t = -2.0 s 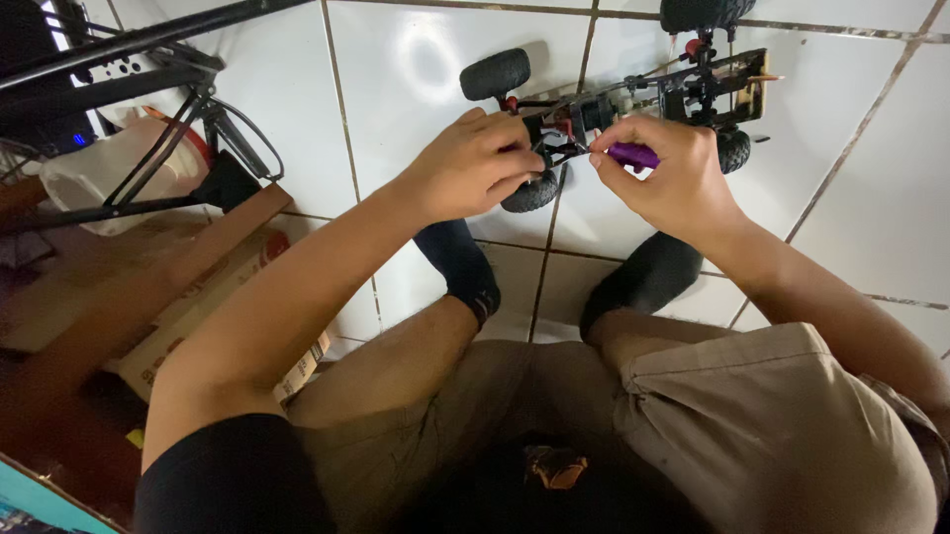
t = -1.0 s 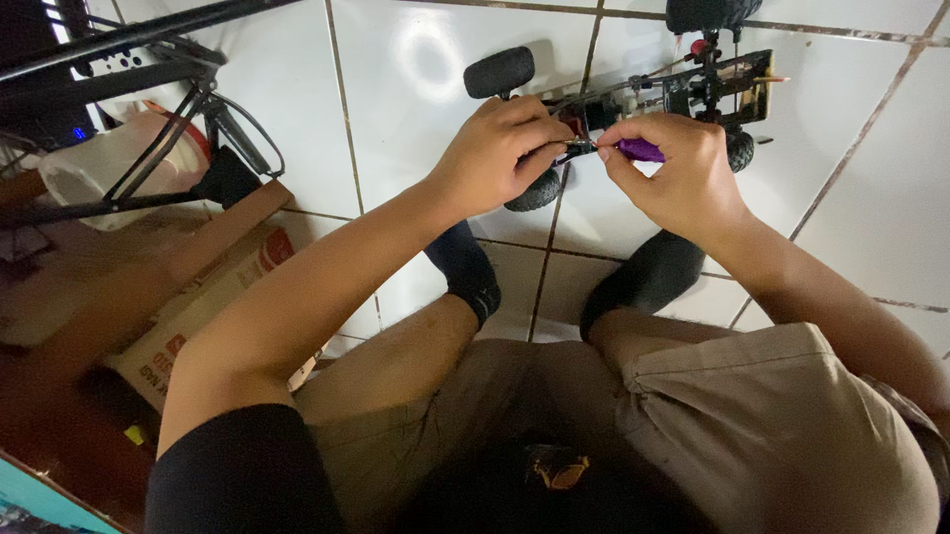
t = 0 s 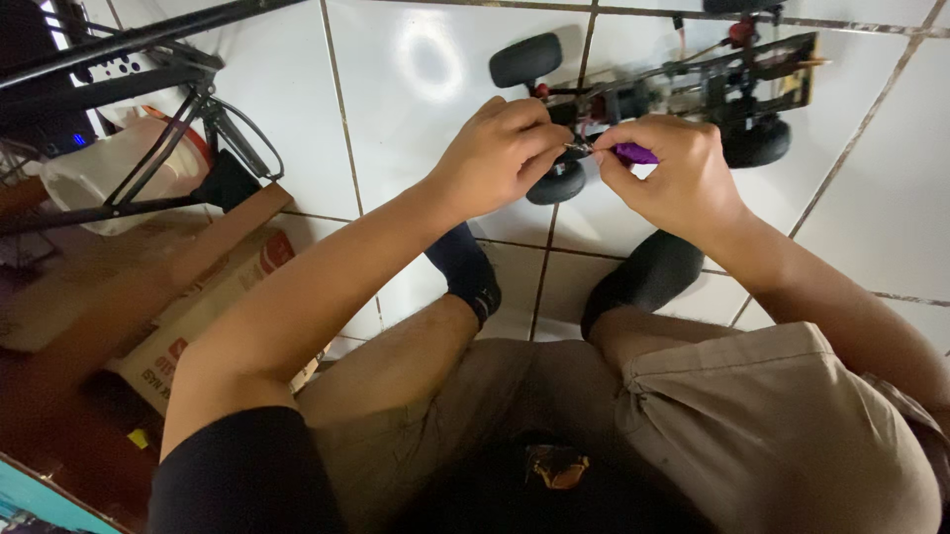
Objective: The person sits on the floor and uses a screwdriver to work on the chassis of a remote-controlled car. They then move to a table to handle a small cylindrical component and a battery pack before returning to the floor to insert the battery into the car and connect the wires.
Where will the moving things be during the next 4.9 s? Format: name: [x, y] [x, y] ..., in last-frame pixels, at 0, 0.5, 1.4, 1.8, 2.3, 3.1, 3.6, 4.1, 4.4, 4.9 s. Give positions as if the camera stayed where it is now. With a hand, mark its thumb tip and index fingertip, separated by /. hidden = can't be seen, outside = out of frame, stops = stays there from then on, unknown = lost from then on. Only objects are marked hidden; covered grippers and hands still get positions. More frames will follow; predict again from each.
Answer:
black RC car chassis: [661, 92] [681, 87] [684, 82] [684, 89] [680, 93] [678, 93] stops
purple cylindrical battery with wires: [635, 153] [671, 146] [699, 138] [696, 151] [691, 152] [685, 155] [671, 154] [660, 154] [658, 153] [666, 149]
left hand: [559, 153]/[567, 141] [597, 148]/[603, 135] [615, 139]/[624, 129] [611, 142]/[616, 140] [605, 146]/[612, 144] [604, 150]/[607, 149] [605, 152]/[600, 154] [606, 158]/[610, 150] [604, 159]/[607, 154] [605, 166]/[606, 149]
right hand: [602, 153]/[602, 144] [632, 140]/[637, 130] [659, 134]/[667, 127] [655, 147]/[657, 135] [651, 147]/[653, 136] [649, 150]/[651, 139] [647, 150]/[655, 150] [647, 146]/[660, 160] [640, 147]/[655, 159] [643, 154]/[645, 140]

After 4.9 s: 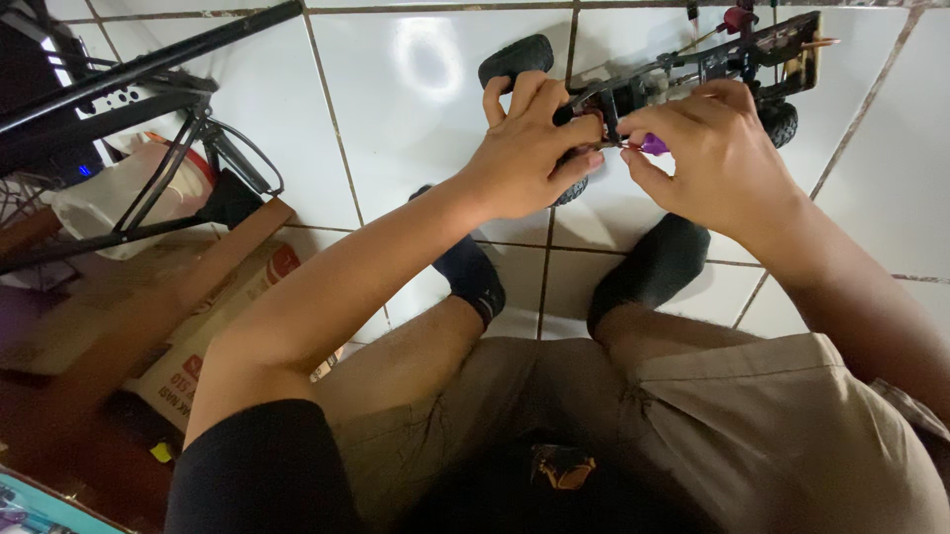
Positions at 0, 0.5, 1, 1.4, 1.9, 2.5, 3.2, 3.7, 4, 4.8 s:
left hand: [595, 164]/[595, 147] [595, 151]/[608, 136] [589, 149]/[599, 141] [588, 148]/[602, 137] [590, 148]/[602, 137] [593, 147]/[603, 137] [595, 147]/[600, 119] [598, 146]/[601, 127] [592, 150]/[590, 122] [588, 142]/[595, 122]

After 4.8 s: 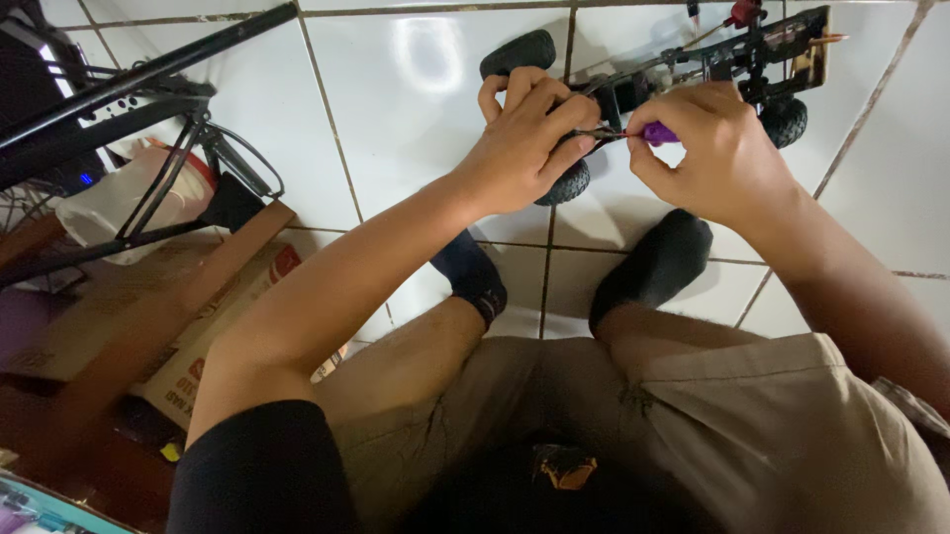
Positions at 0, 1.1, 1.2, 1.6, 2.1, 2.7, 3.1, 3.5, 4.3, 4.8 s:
purple cylindrical battery with wires: [661, 133] [657, 138] [657, 138] [658, 138] [659, 138] [659, 137] [658, 140] [661, 151] [661, 165] [668, 159]
left hand: [587, 143]/[594, 123] [601, 151]/[605, 121] [603, 145]/[608, 132] [602, 144]/[600, 132] [603, 147]/[604, 128] [607, 143]/[604, 128] [608, 144]/[604, 131] [604, 159]/[599, 146] [596, 156]/[597, 146] [588, 141]/[582, 132]
right hand: [635, 137]/[642, 134] [627, 148]/[633, 138] [628, 144]/[635, 137] [632, 144]/[639, 138] [632, 142]/[644, 141] [631, 137]/[641, 136] [630, 140]/[642, 139] [632, 153]/[641, 146] [621, 166]/[627, 153] [626, 157]/[633, 147]

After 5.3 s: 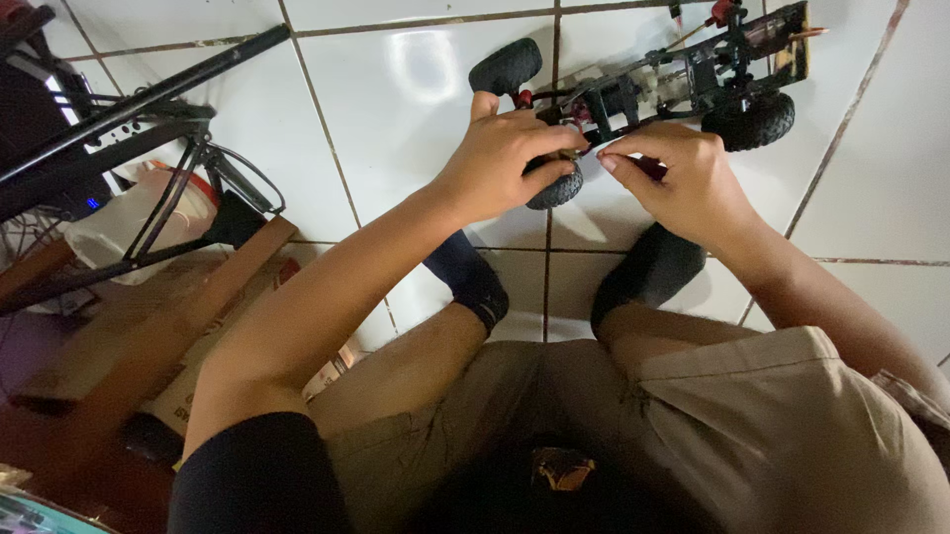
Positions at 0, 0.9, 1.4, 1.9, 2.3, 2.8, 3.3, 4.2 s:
left hand: [572, 167]/[581, 154] [584, 159]/[586, 145] [587, 155]/[588, 143] [588, 159]/[579, 163] [590, 160]/[575, 167] [591, 160]/[598, 137] [600, 160]/[594, 151] [577, 158]/[594, 153]

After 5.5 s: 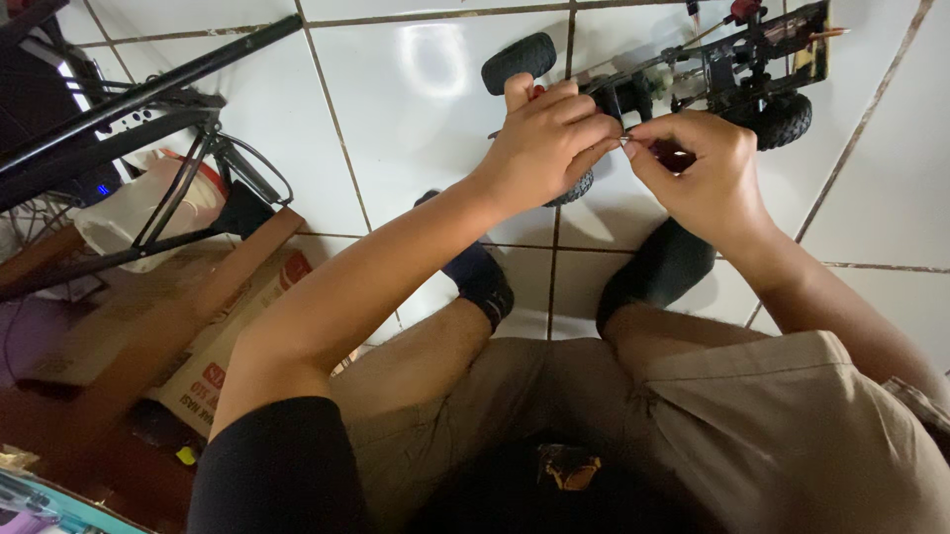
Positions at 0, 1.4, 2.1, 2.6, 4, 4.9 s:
purple cylindrical battery with wires: [672, 156] [677, 150] [677, 153] [679, 151] [656, 154] [649, 171]
left hand: [617, 140]/[608, 141] [614, 134]/[613, 138] [616, 137]/[614, 136] [610, 139]/[605, 114] [607, 152]/[607, 147] [601, 176]/[603, 173]

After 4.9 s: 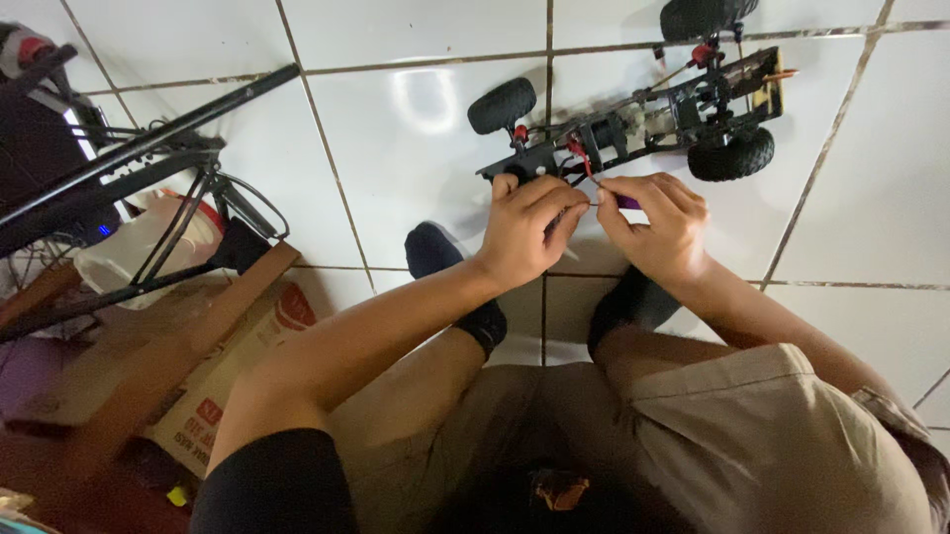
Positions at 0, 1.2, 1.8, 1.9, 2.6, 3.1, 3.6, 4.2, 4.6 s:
purple cylindrical battery with wires: [628, 202] [647, 190] [643, 188] [643, 188] [633, 188] [629, 194] [688, 176] [139, 518] outside
left hand: [583, 208]/[584, 205] [591, 206]/[589, 199] [596, 183]/[596, 175] [596, 184]/[599, 174] [598, 186]/[599, 177] [594, 190]/[592, 180] [514, 237]/[506, 211] outside outside
right hand: [605, 189]/[610, 183] [614, 172]/[621, 164] [617, 168]/[616, 166] [618, 166]/[616, 164] [624, 161]/[623, 160] [637, 158]/[617, 160] [694, 185]/[685, 130] [227, 441]/[122, 407] outside

